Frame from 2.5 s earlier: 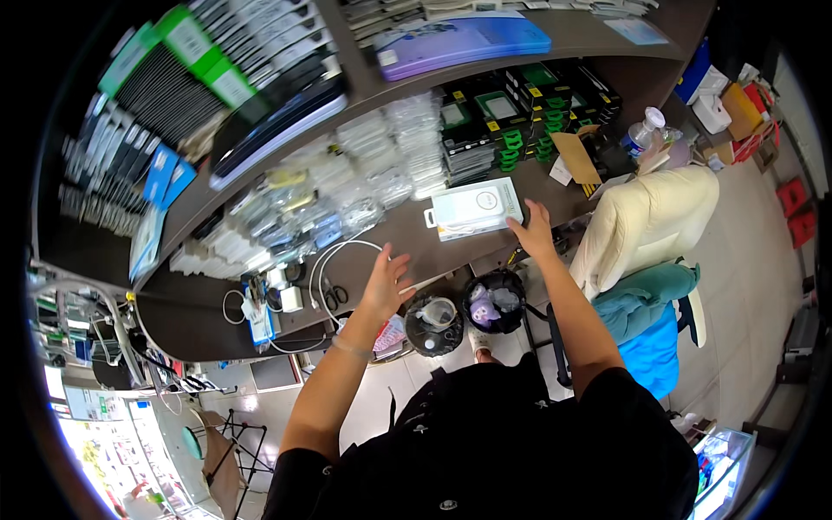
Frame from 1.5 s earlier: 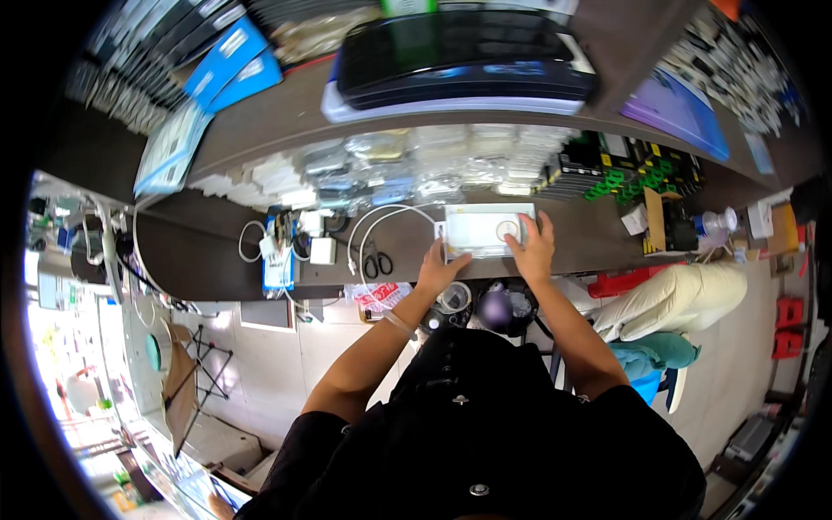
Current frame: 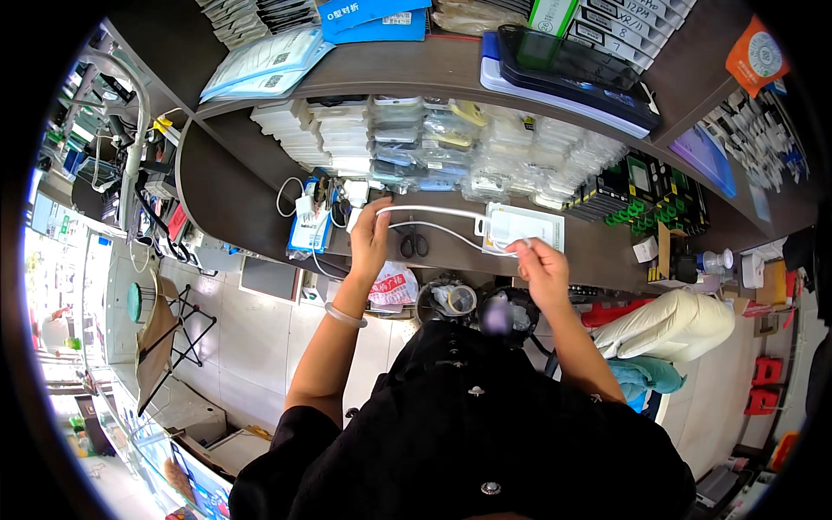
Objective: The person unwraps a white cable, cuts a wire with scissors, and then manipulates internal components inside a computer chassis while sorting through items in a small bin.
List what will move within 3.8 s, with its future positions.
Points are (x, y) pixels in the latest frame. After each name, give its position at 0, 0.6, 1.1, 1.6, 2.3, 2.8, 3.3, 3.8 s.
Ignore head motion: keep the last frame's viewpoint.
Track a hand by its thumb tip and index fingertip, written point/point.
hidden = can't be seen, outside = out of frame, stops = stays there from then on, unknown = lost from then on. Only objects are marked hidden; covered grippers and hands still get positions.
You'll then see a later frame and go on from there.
white charging cable: (435, 214) (592, 213) (562, 252) (573, 195) (590, 203) (574, 161) (378, 172) (494, 204)
left hand: (384, 212)/(391, 205) (526, 318)/(521, 323) (422, 276)/(444, 286) (409, 235)/(470, 222) (434, 294)/(510, 257) (387, 194)/(424, 156) (428, 206)/(425, 177) (455, 221)/(469, 188)
right hand: (520, 246)/(508, 252) (519, 306)/(504, 285) (636, 225)/(620, 235) (644, 233)/(626, 243) (662, 223)/(645, 226) (671, 234)/(646, 202) (476, 351)/(470, 288) (457, 328)/(455, 322)

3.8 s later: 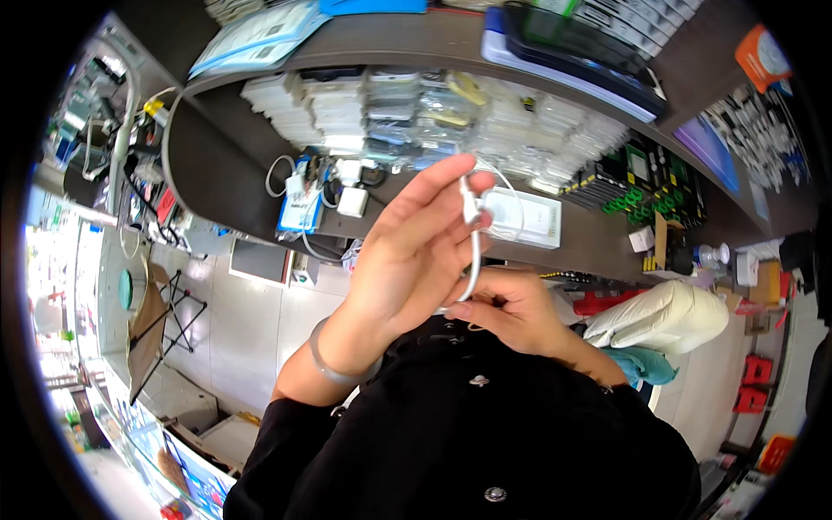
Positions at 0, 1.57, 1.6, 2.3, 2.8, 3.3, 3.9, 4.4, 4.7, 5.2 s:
stack of white phone case packages: (524, 218) (524, 218) (524, 218) (524, 218) (524, 218) (496, 209) (486, 204) stops
white charging cable: (491, 182) (506, 205) (506, 202) (500, 236) (494, 246) (491, 249) (491, 263) (488, 267) (494, 247) (495, 250)
black-handled scissors: (407, 224) (407, 224) (407, 224) (407, 224) (407, 224) (407, 224) (407, 224) (407, 224) (412, 226) (429, 235)
left hand: (452, 195)/(467, 161) (418, 196)/(422, 199) (416, 190)/(420, 191) (403, 216)/(404, 219) (401, 210)/(404, 207) (406, 217)/(401, 199) (406, 237)/(395, 222) (403, 237)/(394, 227) (406, 217)/(398, 217) (410, 217)/(403, 215)
right hand: (451, 311)/(449, 305) (556, 233)/(571, 216) (555, 229)/(571, 211) (551, 251)/(553, 248) (546, 260)/(550, 252) (514, 252)/(534, 226) (528, 260)/(543, 238) (445, 286)/(437, 269) (415, 254)/(398, 239) (437, 257)/(418, 245)

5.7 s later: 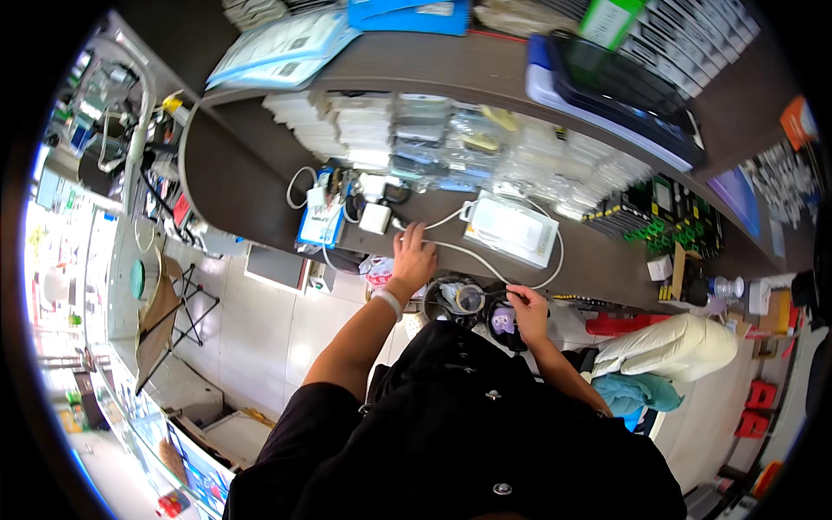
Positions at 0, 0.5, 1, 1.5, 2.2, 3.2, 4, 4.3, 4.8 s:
white charging cable: (501, 277) (521, 278) stops
black-handled scissors: (508, 294) (513, 300) (539, 337) (531, 440) outside (358, 509) (205, 413) (173, 383) (165, 327)
left hand: (433, 257)/(431, 252) (472, 282)/(498, 292) (533, 297)/(548, 317) (553, 419)/(545, 430) outside outside (206, 434)/(210, 423) (182, 384)/(187, 379) (175, 333)/(176, 333)
right hand: (507, 298)/(507, 288) (519, 299)/(513, 288) (533, 355)/(543, 338) (511, 443)/(522, 434) outside (370, 503)/(369, 497) (216, 417)/(222, 417) (184, 389)/(190, 392) (179, 334)/(183, 330)

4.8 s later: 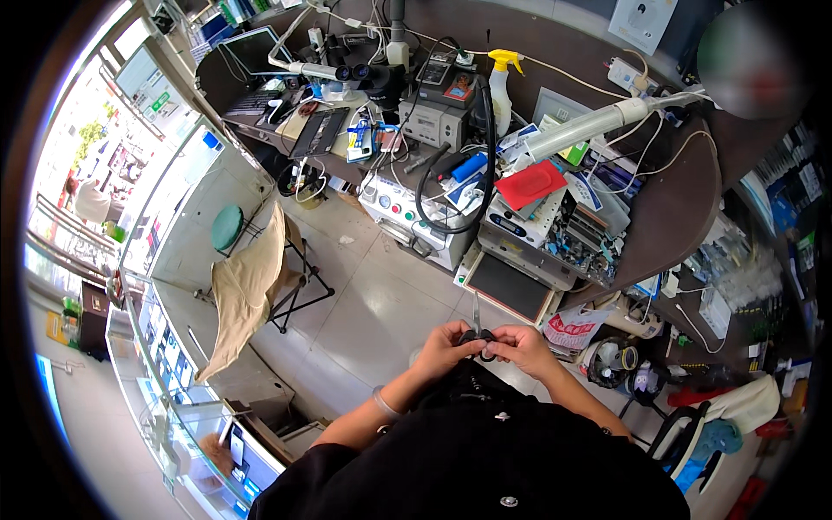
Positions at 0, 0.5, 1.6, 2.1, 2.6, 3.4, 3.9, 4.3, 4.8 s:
black-handled scissors: (477, 333) (484, 270) outside outside hidden hidden hidden hidden hidden
left hand: (482, 345)/(475, 344) (470, 269)/(479, 275) (635, 500)/(630, 497) (685, 516)/(682, 517) outside unknown
right hand: (491, 346)/(486, 341) (493, 290)/(490, 289) outside outside unknown

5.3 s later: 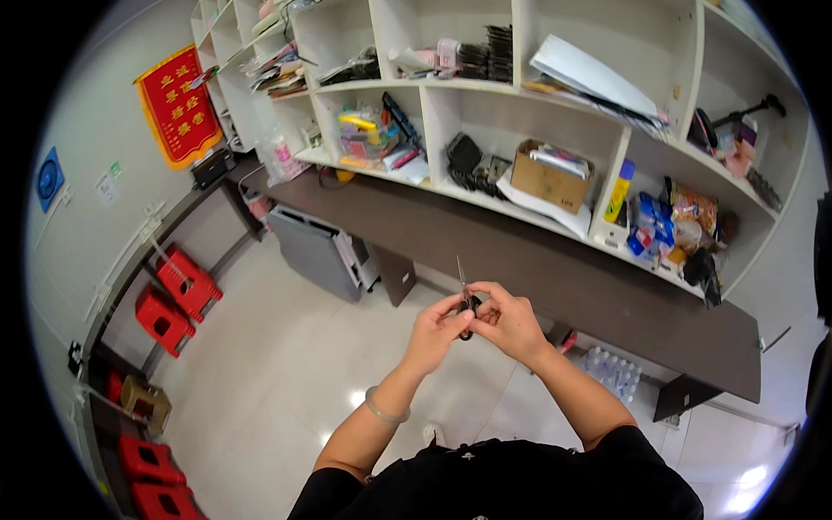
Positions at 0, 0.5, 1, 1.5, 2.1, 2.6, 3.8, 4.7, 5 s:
black-handled scissors: (467, 302) (476, 184) (577, 128) (544, 88) (544, 86) (544, 86) hidden hidden hidden
thin yellow rubber band: hidden hidden hidden hidden hidden (528, 203) (618, 490) hidden hidden
left hand: (467, 315)/(473, 299) (465, 183)/(478, 180) (526, 122)/(530, 104) (550, 142)/(552, 104) (526, 152)/(535, 127) (521, 190)/(525, 190) (609, 482)/(614, 483) outside outside
right hand: (469, 324)/(473, 291) (485, 205)/(482, 189) (578, 142)/(580, 131) (552, 94)/(551, 85) (546, 135)/(541, 129) (538, 210)/(541, 206) (618, 502)/(623, 500) unknown

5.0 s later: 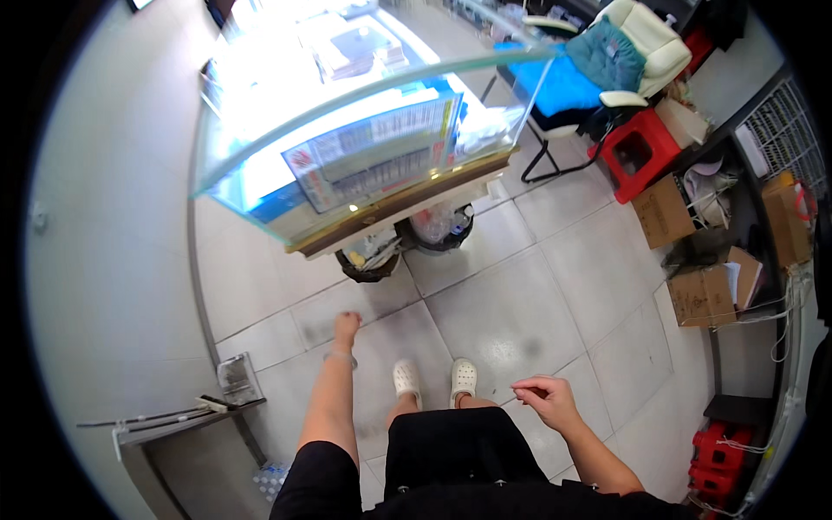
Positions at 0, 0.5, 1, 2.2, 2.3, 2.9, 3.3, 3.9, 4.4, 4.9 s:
small trash bin with black liner: (370, 257) (367, 257) (410, 302) (629, 78) (629, 72) (531, 6) outside outside outside outside
thin yellow rubber band: (510, 400) hidden hidden (699, 78) (700, 75) hidden hidden hidden hidden hidden
left hand: (358, 314)/(359, 318) (362, 275)/(362, 273) (385, 331)/(385, 326) (592, 90)/(595, 98) (593, 82)/(595, 91) (518, 25)/(513, 33) (477, 5)/(474, 10) outside outside outside
right hand: (519, 392)/(514, 387) (471, 366)/(468, 363) (468, 362)/(464, 357) (699, 90)/(696, 85) (701, 85)/(697, 81) outside outside outside outside outside

